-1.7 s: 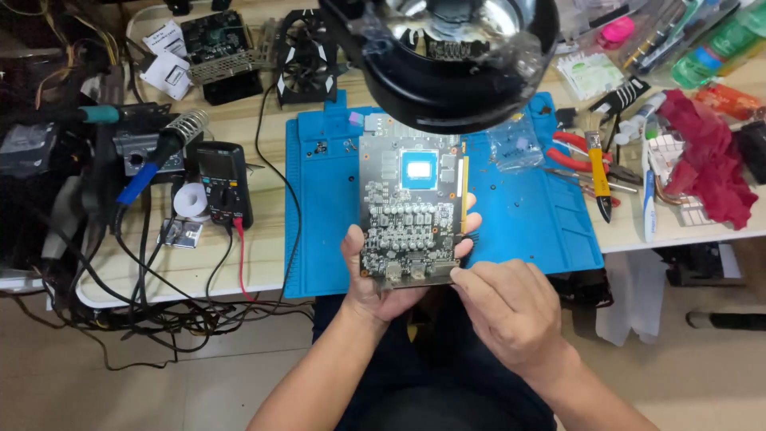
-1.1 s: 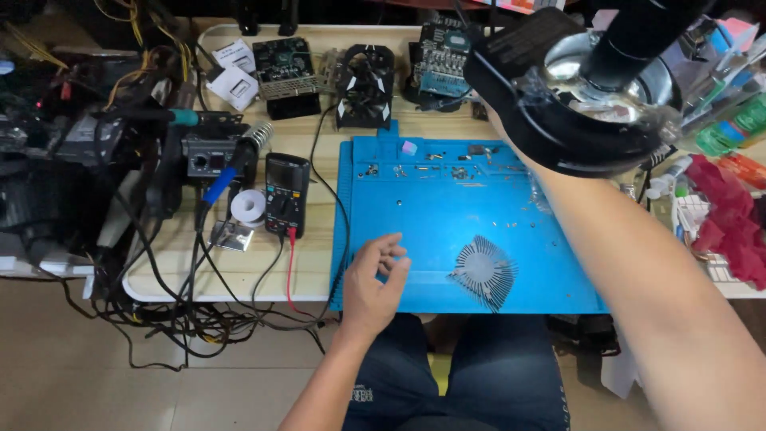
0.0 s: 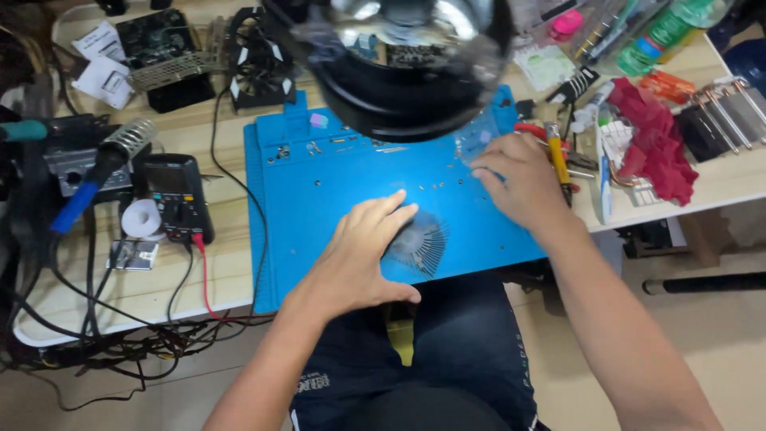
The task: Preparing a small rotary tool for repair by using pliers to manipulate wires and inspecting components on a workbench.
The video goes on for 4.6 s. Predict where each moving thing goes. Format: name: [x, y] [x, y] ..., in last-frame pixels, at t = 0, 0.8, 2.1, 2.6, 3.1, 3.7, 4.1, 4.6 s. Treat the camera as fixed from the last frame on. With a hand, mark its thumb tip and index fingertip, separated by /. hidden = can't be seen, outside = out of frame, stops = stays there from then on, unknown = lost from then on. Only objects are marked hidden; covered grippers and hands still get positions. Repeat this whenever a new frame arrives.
round finned metal heatsink: [415, 243] [386, 202] [378, 198] stops
left hand: [419, 309]/[414, 208] [399, 239]/[393, 159] [353, 198]/[360, 192] [310, 262]/[312, 246] outside outside outside outside
right hand: [476, 172]/[472, 168] [488, 163]/[483, 150] [493, 163]/[492, 154] [497, 160]/[491, 152] [497, 157]/[493, 150] [497, 159]/[496, 146] [499, 159]/[498, 147] [506, 152]/[502, 141]

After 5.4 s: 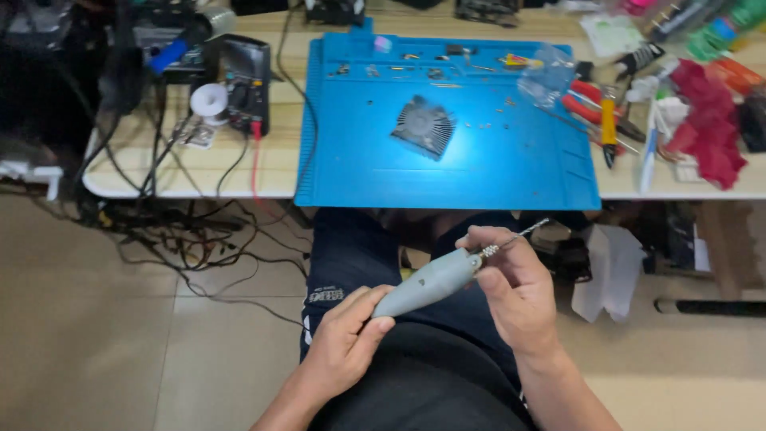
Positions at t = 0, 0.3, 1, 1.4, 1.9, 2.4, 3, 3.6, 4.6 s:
gray mini rotary tool: [427, 285] [443, 296] [400, 300] [378, 303] [368, 299] [370, 296] [369, 297] [375, 293] [381, 312]
yellow-handled brush: [608, 120] [608, 120] [608, 115] [654, 99] [660, 86] stops
red-handled pliers: [595, 110] [595, 110] [595, 110] [595, 110] [607, 109] [652, 72] [682, 58] [496, 339] [459, 302]
twist drill bit: [527, 231] [504, 258] [421, 241] [394, 250] [375, 245] [380, 240] [378, 239] [387, 222] [414, 231]
knurled silver collet nut: [490, 251] [476, 277] hidden hidden hidden hidden hidden hidden [402, 260]
left hand: [388, 314]/[399, 291] [463, 306]/[467, 275] [411, 260]/[426, 265] [390, 265]/[401, 274] [371, 259]/[387, 270] [377, 258]/[391, 267] [376, 257]/[389, 265] [382, 242]/[396, 247] [404, 253]/[418, 263]
right hand: [487, 272]/[472, 233] [475, 278]/[470, 273] [613, 140]/[629, 125] [651, 131]/[665, 112] [623, 141]/[640, 142] [655, 112]/[669, 117] [717, 77]/[714, 79] [504, 297]/[473, 300] [484, 329]/[462, 317]

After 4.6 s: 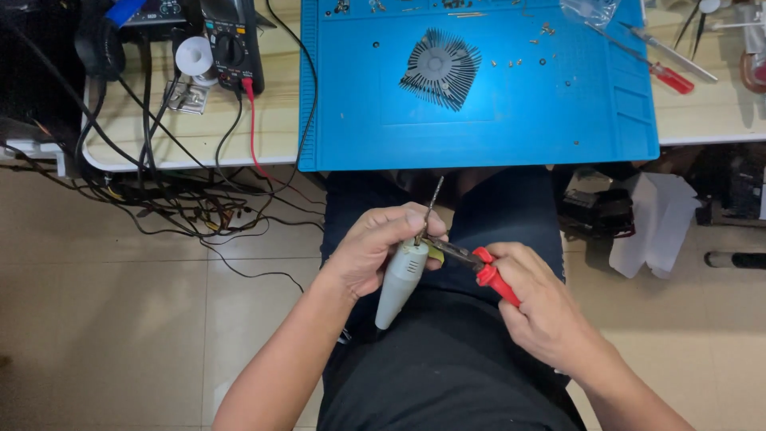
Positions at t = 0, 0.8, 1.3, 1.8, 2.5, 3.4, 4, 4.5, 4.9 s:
gray mini rotary tool: [401, 283] [396, 302] [397, 303] [400, 303] [401, 301] [402, 300] [410, 274] [410, 282] [417, 270]
red-handled pliers: [487, 271] [476, 290] [475, 293] [476, 295] [477, 295] [479, 292] [490, 286] [738, 113] [722, 60]
twist drill bit: [436, 194] [446, 224] [444, 232] [446, 234] [447, 234] [445, 237] [457, 227] [454, 205] [460, 189]
knurled silver collet nut: [423, 227] hidden hidden [436, 254] [433, 252] [436, 250] [438, 249] [438, 232] [445, 217]
left hand: [424, 219]/[440, 230] [432, 246]/[448, 262] [441, 258]/[417, 262] [430, 253]/[444, 242] [441, 260]/[432, 247] [432, 255]/[431, 268] [427, 269]/[433, 249] [431, 254]/[435, 243] [434, 240]/[443, 232]
right hand: [515, 297]/[490, 285] [490, 294]/[484, 301] [491, 297]/[483, 303] [493, 301]/[484, 307] [492, 301]/[484, 306] [494, 301]/[484, 303] [507, 307]/[484, 292] [710, 143]/[713, 148] [708, 69]/[731, 65]

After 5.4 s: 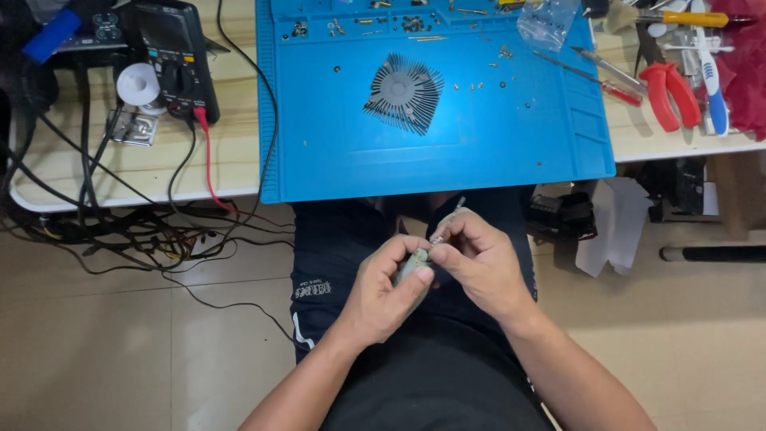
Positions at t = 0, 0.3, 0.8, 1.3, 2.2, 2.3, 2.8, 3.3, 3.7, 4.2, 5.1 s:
gray mini rotary tool: [412, 275] [408, 286] [402, 289] [403, 285] [404, 286] [400, 277] [398, 274] [408, 286] [409, 285] [406, 286] [382, 282]
twist drill bit: [455, 211] [453, 219] [449, 213] [452, 208] [460, 208] [464, 205] [450, 234] [453, 244] [462, 242] [459, 238] [422, 258]
knurled silver collet nut: [436, 241] [436, 246] [434, 240] [436, 232] [450, 217] [453, 215] [430, 250] [437, 265] [445, 261] [444, 255] hidden
left hand: [431, 270]/[431, 253] [432, 273]/[436, 261] [426, 265]/[432, 253] [428, 260]/[433, 249] [428, 270]/[432, 258] [424, 270]/[422, 259] [432, 265]/[423, 265] [435, 272]/[426, 286] [437, 272]/[430, 287] [433, 272]/[431, 289] [410, 266]/[412, 277]
right hand: [430, 248]/[438, 245] [434, 247]/[427, 242] [432, 238]/[423, 215] [431, 235]/[426, 220] [455, 214]/[442, 204] [459, 212]/[447, 202] [436, 245]/[431, 238] [446, 250]/[432, 262] [458, 248]/[440, 256] [447, 254]/[436, 240] [418, 277]/[422, 289]

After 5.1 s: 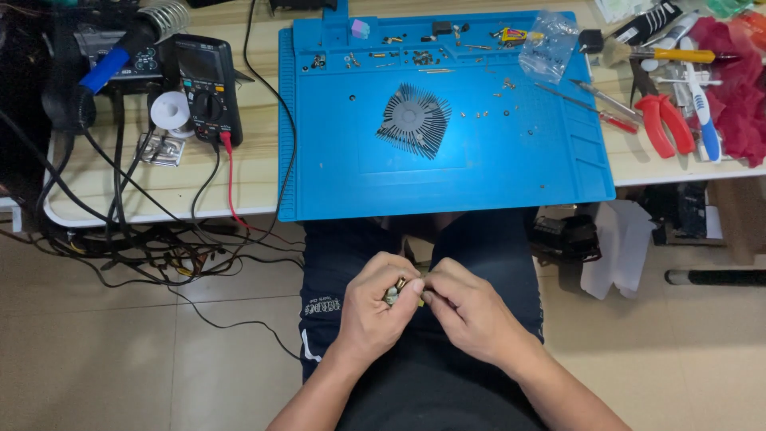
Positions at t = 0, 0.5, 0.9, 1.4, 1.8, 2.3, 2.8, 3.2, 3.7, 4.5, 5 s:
gray mini rotary tool: [391, 296] [373, 287] [360, 290] [343, 299] [352, 287] [352, 286] [349, 284] [351, 287] [345, 289] stops
twist drill bit: [430, 275] [412, 285] [412, 168] [413, 39] stops
left hand: [419, 281]/[421, 292] [396, 269]/[398, 275] [386, 272]/[390, 282] [368, 281]/[373, 296] [378, 271]/[383, 287] [379, 270]/[382, 292] [377, 268]/[379, 290] [377, 272]/[380, 289] [372, 270]/[376, 286] [366, 271]/[372, 288] [365, 270]/[370, 287]
right hand: [426, 292]/[429, 304] [441, 299]/[428, 308] [449, 254]/[443, 263] [446, 37]/[440, 37] [446, 63]/[440, 56] [447, 83]/[444, 70] [448, 79]/[454, 88] [457, 92]/[451, 94] [459, 75]/[459, 90] [467, 78]/[467, 87] [461, 58]/[460, 63]

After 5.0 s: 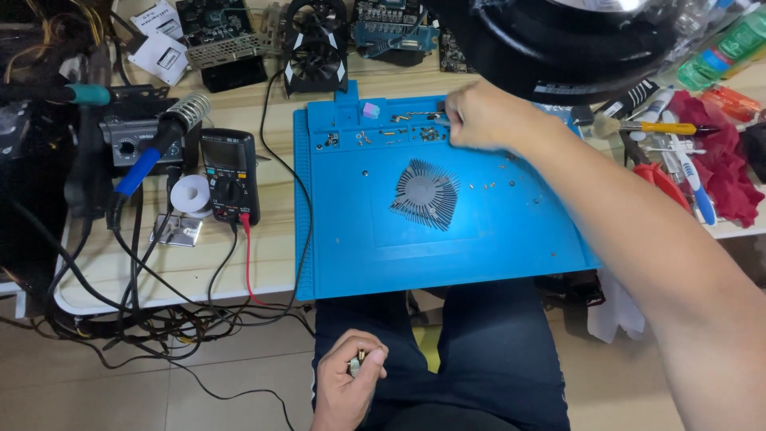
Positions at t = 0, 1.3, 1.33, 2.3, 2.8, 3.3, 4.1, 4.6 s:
gray mini rotary tool: [356, 365] [367, 363] [368, 363] [353, 289] [399, 343] [397, 359] [396, 380] [406, 381]
knurled silver collet nut: hidden hidden hidden [469, 339] [464, 335] [464, 350] [419, 341] [436, 348]
thin silver grinding bit: hidden hidden hidden [479, 325] [476, 321] [469, 330] [438, 342] [427, 347]
left hand: [381, 347]/[385, 363] [396, 346]/[397, 361] [397, 346]/[398, 360] [392, 256]/[381, 258] [417, 319]/[416, 322] [457, 349]/[459, 339] [417, 346]/[418, 333] [438, 353]/[433, 337]
right hand: [462, 133]/[461, 137] [482, 122]/[482, 125] [483, 123]/[482, 126] [483, 322]/[476, 330] [478, 320]/[476, 328] [470, 330]/[466, 339] [456, 348]/[450, 343] [445, 349]/[441, 333]

